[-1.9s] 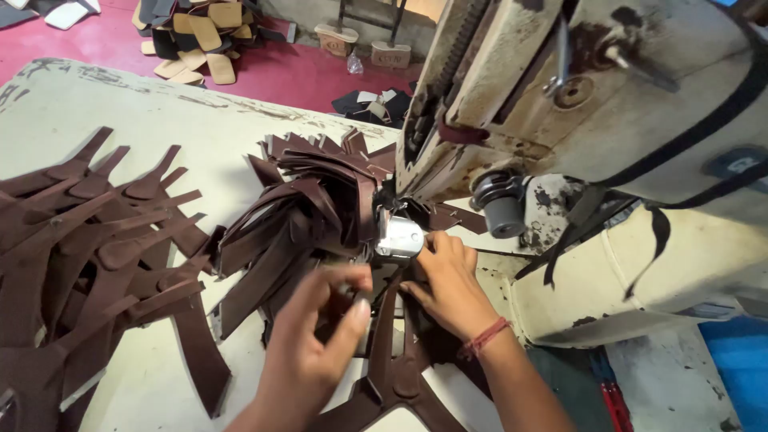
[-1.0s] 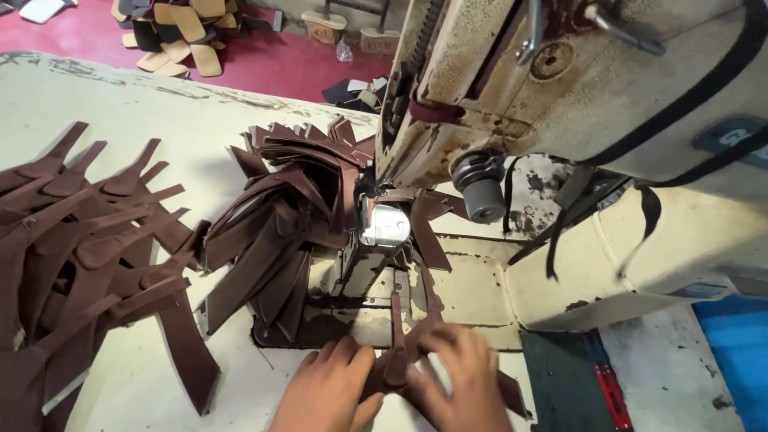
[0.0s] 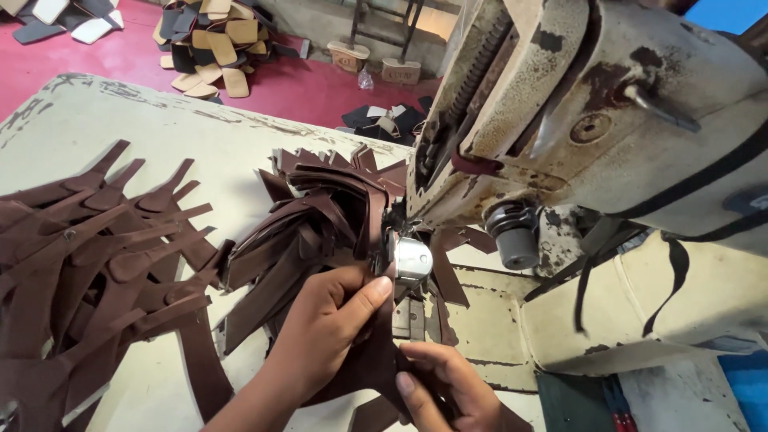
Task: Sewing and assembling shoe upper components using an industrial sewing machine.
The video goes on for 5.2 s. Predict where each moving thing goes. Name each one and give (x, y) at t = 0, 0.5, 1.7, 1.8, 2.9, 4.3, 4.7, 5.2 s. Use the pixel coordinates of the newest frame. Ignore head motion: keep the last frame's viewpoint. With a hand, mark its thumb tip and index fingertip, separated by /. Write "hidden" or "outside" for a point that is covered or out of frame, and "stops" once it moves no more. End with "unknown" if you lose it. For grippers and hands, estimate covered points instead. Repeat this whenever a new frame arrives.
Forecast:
brown Y-shaped sandal strap: (374, 360) (392, 329) (382, 249) (383, 252) (390, 262) (369, 267) (370, 262) (367, 231)
left hand: (381, 288)/(384, 320) (377, 331)/(384, 298) (375, 250)/(385, 232) (376, 258)/(381, 237) (348, 250)/(357, 260) (366, 312)/(364, 314) (380, 312)/(377, 318) (374, 354)/(378, 315)
right hand: (405, 384)/(404, 351) (407, 398)/(431, 343) (429, 290)/(422, 245) (433, 288)/(420, 242) (432, 322)/(417, 286) (434, 251)/(420, 250) (398, 320)/(396, 275) (402, 325)/(388, 277)

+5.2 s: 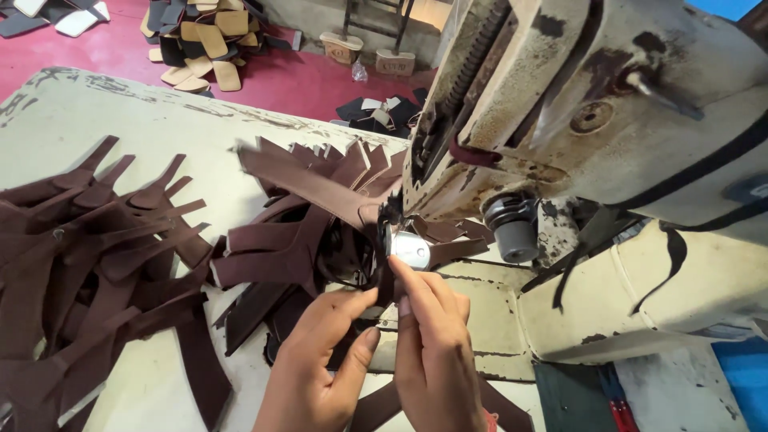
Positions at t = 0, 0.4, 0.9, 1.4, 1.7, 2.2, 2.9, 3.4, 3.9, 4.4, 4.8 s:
brown Y-shaped sandal strap: (364, 216) (308, 232) (308, 232) (308, 232) (308, 232) (308, 232) (308, 232) hidden hidden hidden hidden
brown Y-shaped sandal strap: (384, 402) (384, 402) (456, 374) (383, 374) (370, 374) (385, 336) (391, 275) (385, 245) (391, 248) (389, 253) (375, 245)
left hand: (373, 341)/(377, 302) (371, 319)/(371, 273) (390, 330)/(399, 312) (395, 309)/(394, 340) (388, 293)/(392, 324) (372, 328)/(369, 313) (368, 268)/(379, 226) (367, 234)/(388, 227) (377, 266)/(367, 236) (354, 245)/(351, 248) (357, 265)/(344, 279)
right hand: (401, 312)/(386, 263) (392, 389)/(394, 356) (439, 388)/(446, 357) (395, 384)/(400, 361) (389, 377)/(394, 357) (386, 382)/(404, 335) (398, 347)/(416, 297) (406, 306)/(411, 260) (396, 322)/(402, 275) (426, 308)/(413, 267) (443, 258)/(411, 237)

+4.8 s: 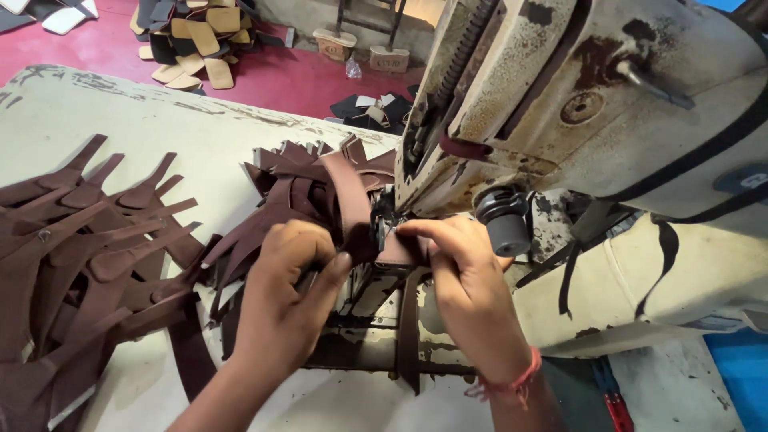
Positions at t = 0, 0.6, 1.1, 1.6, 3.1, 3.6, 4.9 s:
brown Y-shaped sandal strap: (364, 244) (361, 244) (354, 217) (331, 203) (307, 195) (307, 195) hidden
stack of brown sandal straps: (82, 276) (82, 276) (82, 276) (82, 276) outside outside outside
brown Y-shaped sandal strap: hidden hidden hidden hidden (163, 340) (209, 321) (366, 300)
left hand: (347, 264)/(334, 279) (371, 297)/(365, 305) (370, 342)/(369, 297) (358, 317)/(356, 253) (17, 411)/outside (55, 388)/(33, 375) (180, 423)/(171, 382)
right hand: (434, 256)/(401, 235) (393, 288)/(388, 253) (393, 305)/(375, 256) (391, 303)/(385, 259) (157, 383)/(185, 341) (219, 386)/(244, 337) (363, 321)/(353, 306)

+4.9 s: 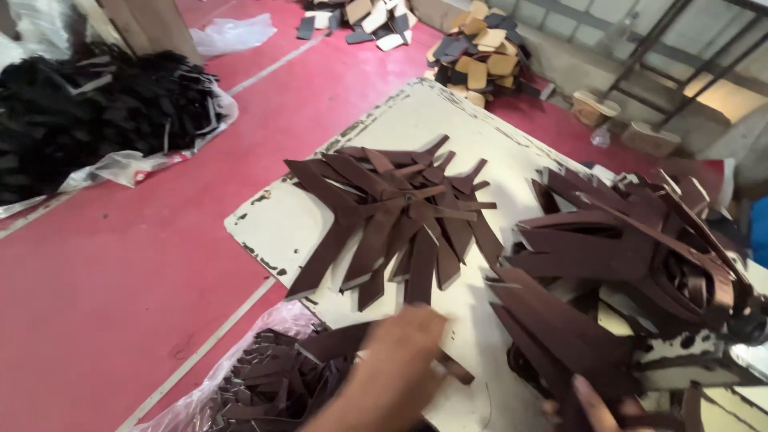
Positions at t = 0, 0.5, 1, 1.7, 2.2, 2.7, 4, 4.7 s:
stack of brown sandal straps: (390, 210) (390, 210) (368, 204) (399, 211) (465, 295) outside outside outside
brown Y-shaped sandal strap: (372, 338) (354, 222) hidden hidden hidden hidden hidden hidden
left hand: (447, 366)/(448, 330) (366, 245)/(363, 230) (326, 212)/(287, 208) (394, 236)/(349, 194) (450, 340)/(388, 276) outside outside (419, 386)/(441, 427)
right hand: (580, 378)/(566, 357) (570, 402)/(584, 352) (414, 202)/(454, 194) (425, 216)/(425, 223) (468, 315)/(462, 269) outside outside outside

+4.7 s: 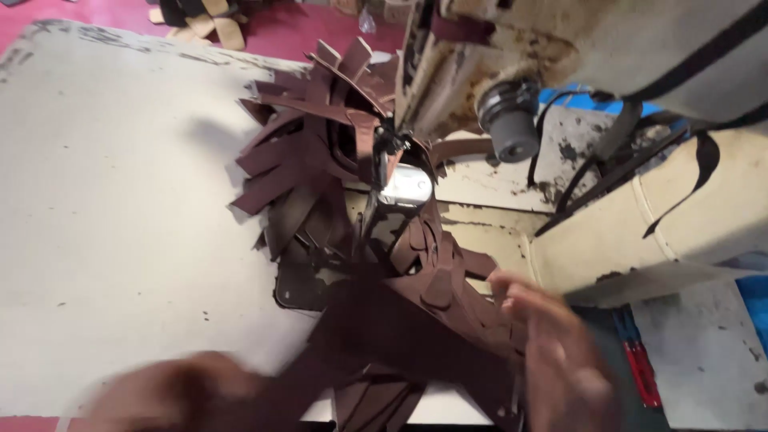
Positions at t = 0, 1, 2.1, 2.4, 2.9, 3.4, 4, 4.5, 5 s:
brown Y-shaped sandal strap: (366, 322) (349, 269) (361, 189) (362, 164) (356, 147) (380, 153) (371, 143) (347, 141) (348, 126)
left hand: (198, 365)/(238, 385) (377, 220)/(385, 260) (361, 211)/(367, 184) (360, 188)/(379, 157) (360, 161)/(384, 151) (376, 187)/(364, 177) (349, 171)/(343, 192) (362, 209)/(360, 230) (375, 244)/(375, 229)
right hand: (580, 365)/(510, 306) (412, 341)/(399, 299) (398, 287)/(412, 229) (392, 262)/(407, 208) (402, 213)/(399, 165) (403, 262)/(403, 213) (441, 214)/(409, 178) (414, 158)/(411, 146) (399, 240)/(386, 185)

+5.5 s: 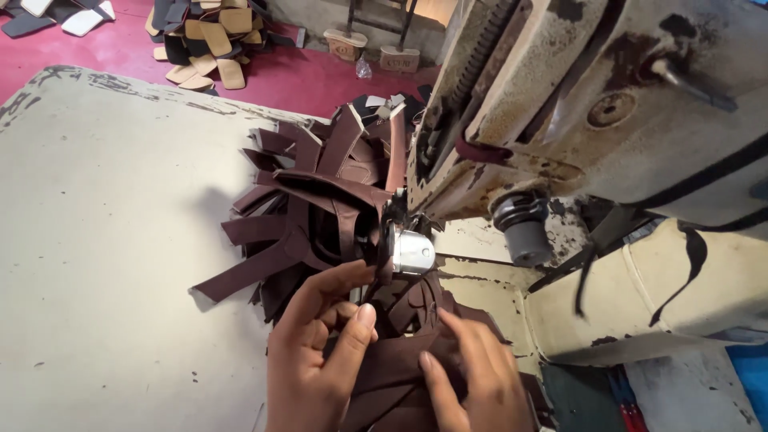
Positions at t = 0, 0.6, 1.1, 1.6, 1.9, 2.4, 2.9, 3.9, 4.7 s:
brown Y-shaped sandal strap: (426, 354) (400, 379) (377, 349) (384, 288) (385, 274) (381, 254) (383, 257) (371, 249) (368, 242)
left hand: (370, 321)/(367, 272) (411, 334)/(410, 354) (383, 282)/(388, 300) (367, 291)/(373, 261) (362, 262)/(383, 229) (371, 234)/(392, 233) (374, 263)/(372, 232) (345, 260)/(338, 282) (377, 316)/(377, 303)
right hand: (429, 367)/(439, 319) (418, 398)/(411, 379) (403, 374)/(399, 330) (409, 371)/(422, 311) (395, 346)/(414, 290) (394, 312)/(406, 261) (405, 312)/(409, 268) (443, 260)/(407, 234) (401, 314)/(387, 262)

